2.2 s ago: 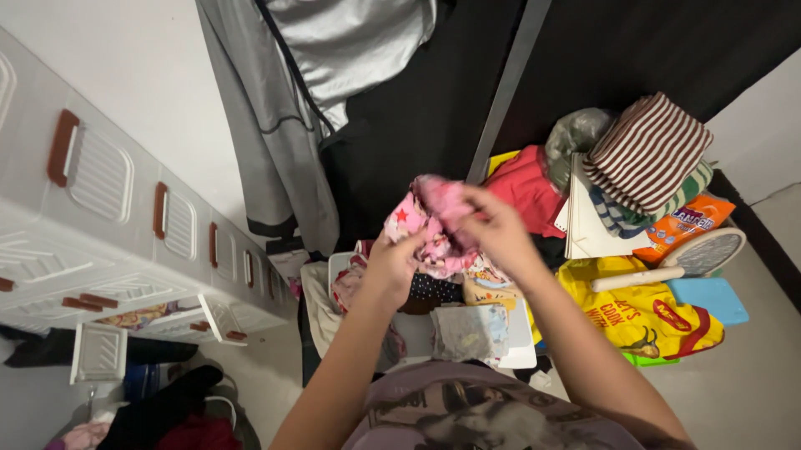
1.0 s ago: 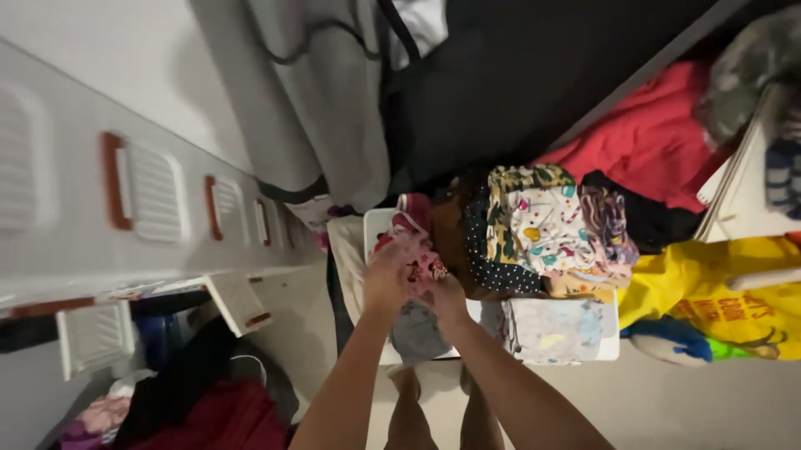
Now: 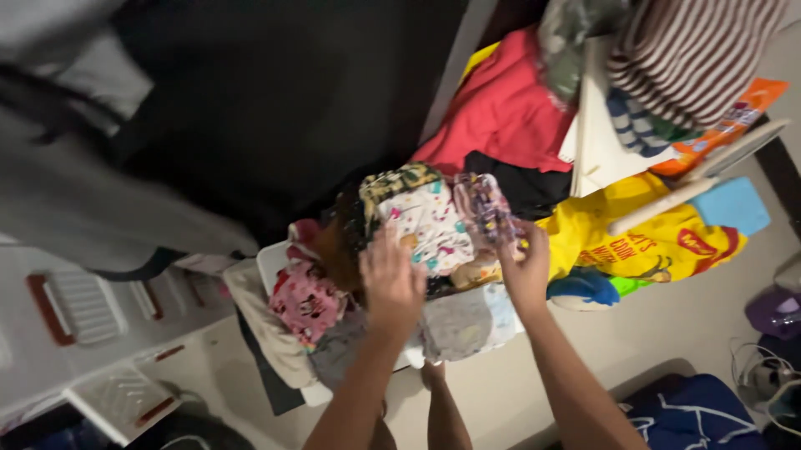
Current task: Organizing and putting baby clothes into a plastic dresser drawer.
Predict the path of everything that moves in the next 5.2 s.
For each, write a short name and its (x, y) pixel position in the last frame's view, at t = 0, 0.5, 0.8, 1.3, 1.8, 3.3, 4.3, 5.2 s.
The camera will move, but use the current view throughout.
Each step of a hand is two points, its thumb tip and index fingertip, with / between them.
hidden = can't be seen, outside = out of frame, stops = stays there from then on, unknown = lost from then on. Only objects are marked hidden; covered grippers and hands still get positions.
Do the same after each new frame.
purple multicolor print garment: (486, 212) (506, 204) (516, 196) (542, 178) (346, 347) stops
pale pink folded garment: hidden (484, 214) (484, 214) (484, 214) (484, 214) (474, 204) (492, 208) (426, 227)
left hand: (419, 265)/(402, 234) (469, 248)/(461, 226) (463, 249)/(461, 230) (443, 234)/(446, 227) (348, 349)/(349, 350) (466, 247)/(455, 219) (457, 246)/(446, 218) (416, 226)/(396, 212)
right hand: (499, 241)/(516, 226) (512, 191)/(509, 194) (524, 183)/(514, 186) (566, 171)/(543, 162) (418, 358)/(408, 340) (469, 222)/(490, 199) (493, 204)/(494, 188) (487, 210)/(492, 219)

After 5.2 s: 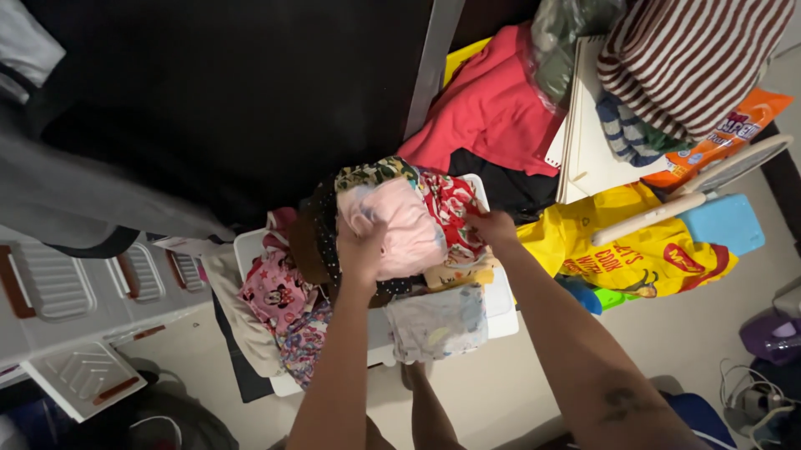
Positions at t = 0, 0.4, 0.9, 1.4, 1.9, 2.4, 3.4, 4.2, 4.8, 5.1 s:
red garment with white round print: (454, 215) (469, 203) (367, 304) (336, 346) (310, 357) (314, 350) stops
peach patterned garment: hidden hidden (464, 220) (464, 220) (464, 220) (461, 222) (455, 223) (460, 232) (461, 242) (475, 252)
left hand: (380, 224)/(363, 207) (372, 226)/(336, 205) (341, 331)/(343, 318) (299, 366)/(288, 356) (304, 330)/(280, 321) (430, 237)/(405, 205) (426, 238)/(406, 206) (424, 238)/(406, 206) (433, 235)/(439, 230) (358, 272)/(359, 290)
right hand: (467, 216)/(471, 227) (479, 204)/(483, 187) (392, 322)/(392, 294) (344, 355)/(351, 346) (362, 323)/(362, 310) (475, 223)/(478, 243) (451, 205)/(460, 214) (483, 227)/(492, 237) (492, 233)/(493, 237) (528, 209)/(517, 208)

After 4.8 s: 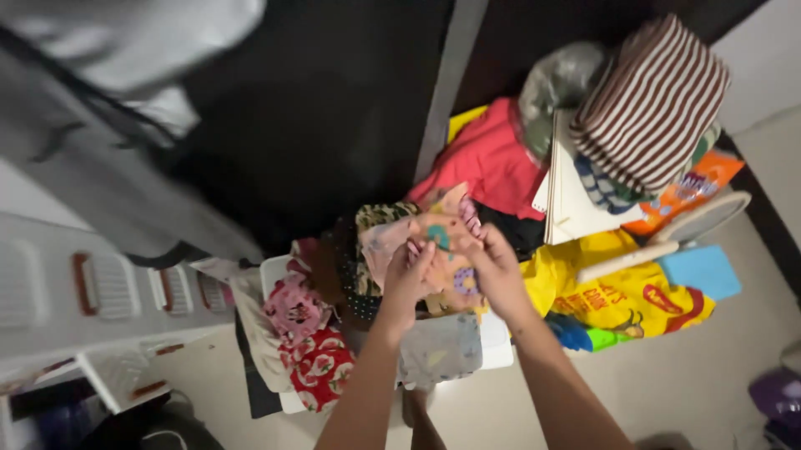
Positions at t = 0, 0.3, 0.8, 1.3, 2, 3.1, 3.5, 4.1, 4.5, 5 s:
pale pink folded garment: (386, 246) (386, 246) (386, 246) (386, 246) (386, 246) (402, 259) (410, 268) (390, 284) (389, 285) (337, 305)
peach patterned garment: (447, 250) (454, 252) (353, 312) (190, 444) (268, 433) (283, 407) stops
lavender rainbow print garment: hidden hidden hidden (426, 298) (426, 298) (426, 298) (426, 298) (426, 298) (441, 282) (441, 261)
left hand: (424, 247)/(430, 245) (361, 276)/(362, 292) (308, 319)/(324, 306) (178, 409)/(194, 381) (293, 440)/(274, 408) (369, 295)/(371, 282) (361, 289)/(357, 283) (359, 280)/(356, 288) (378, 286)/(363, 289) (320, 310)/(318, 298)
right hand: (470, 240)/(471, 244) (495, 217)/(486, 217) (384, 262)/(372, 255) (234, 381)/(218, 361) (324, 424)/(302, 393) (373, 294)/(380, 266) (448, 263)/(442, 256) (428, 278)/(424, 268) (445, 284)/(456, 291) (471, 264)/(467, 237)

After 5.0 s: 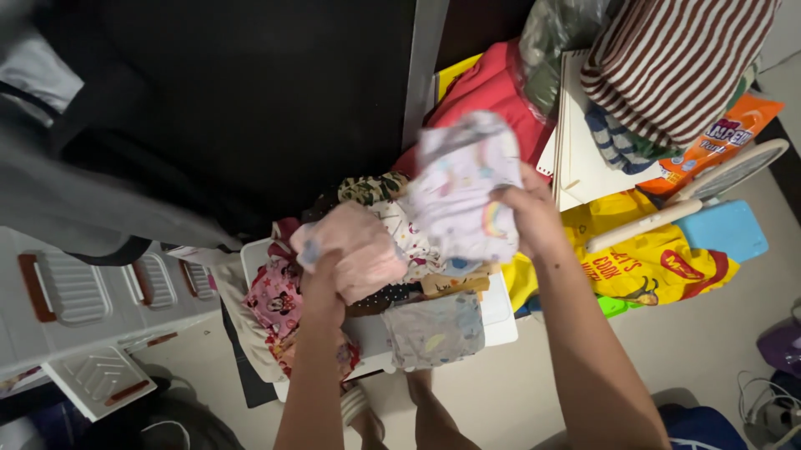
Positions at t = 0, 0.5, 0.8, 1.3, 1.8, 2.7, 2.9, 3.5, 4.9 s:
lavender rainbow print garment: (464, 188) (364, 260) (318, 288) (285, 322) (242, 350) (387, 268) (386, 236) (342, 233) (342, 233)
white garment with colorful candy print: (411, 238) (411, 238) (411, 238) (375, 245) (401, 255) (436, 336) (430, 326) stops
light blue cartoon print garment: (461, 265) (461, 265) (461, 265) (461, 265) (461, 265) (461, 265) (461, 265) (479, 224) (348, 376)
left hand: (333, 253)/(330, 241) (340, 277)/(336, 258) (296, 300)/(306, 282) (258, 341)/(267, 320) (214, 375)/(223, 350) (358, 269)/(370, 259) (361, 230)/(371, 231) (342, 271)/(342, 265) (334, 343)/(367, 328)
right hand: (498, 191)/(493, 161) (389, 252)/(393, 229) (413, 231)/(432, 214) (402, 243)/(416, 244) (426, 261)/(427, 240) (478, 331)/(493, 319) (478, 286)/(472, 282) (503, 221)/(499, 216) (377, 326)/(370, 326)

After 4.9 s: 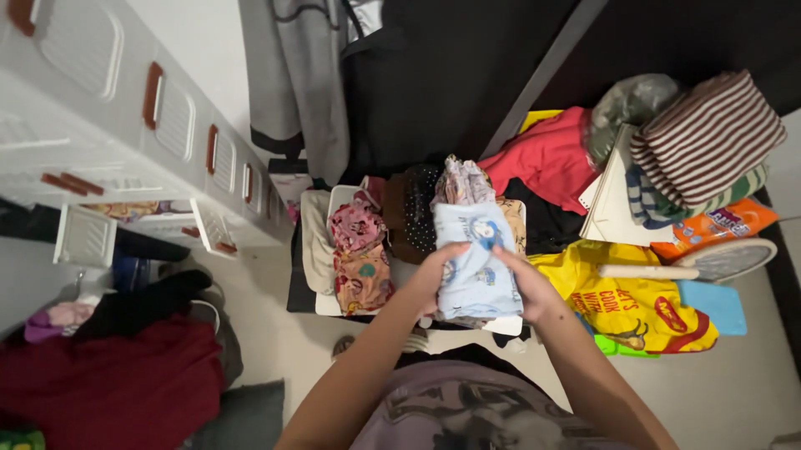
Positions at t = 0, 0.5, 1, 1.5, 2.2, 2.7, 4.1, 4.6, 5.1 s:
pink Minnie Mouse garment: (357, 226) (357, 226) (357, 226) (357, 226) (357, 226) (357, 226) (339, 225) (349, 226) (325, 279)
light blue cartoon print garment: (476, 260) (455, 258) (493, 203) (502, 207) (489, 197) (481, 193) stops
left hand: (460, 243)/(480, 249) (448, 276)/(433, 252) (481, 236)/(460, 187) (487, 230)/(477, 197) (470, 226)/(455, 191) (445, 222)/(430, 205) (325, 222)/(342, 223) (328, 221)/(317, 224) (305, 259)/(306, 251)
right hand: (499, 244)/(479, 251) (469, 262)/(482, 229) (510, 238)/(511, 206) (511, 240)/(513, 212) (496, 229)/(501, 203) (504, 229)/(516, 205) (336, 238)/(347, 217) (340, 219)/(354, 209) (366, 263)/(357, 262)

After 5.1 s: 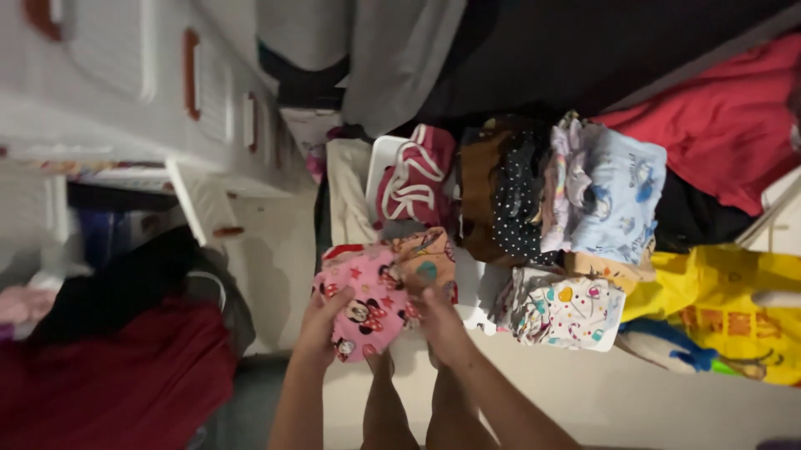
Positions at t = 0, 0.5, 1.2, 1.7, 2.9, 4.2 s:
pink Minnie Mouse garment: (364, 300) (264, 294) outside (60, 141) (94, 156) (94, 162)
left hand: (346, 289)/(342, 270) (250, 318)/(219, 291) (26, 281)/outside (63, 147)/(24, 131) (69, 130)/(60, 118) (95, 202)/(69, 187)
right hand: (426, 291)/(408, 280) (290, 284)/(290, 251) (17, 254)/(21, 227) (65, 137)/(85, 113) (84, 133)/(95, 119) (43, 256)/(52, 234)

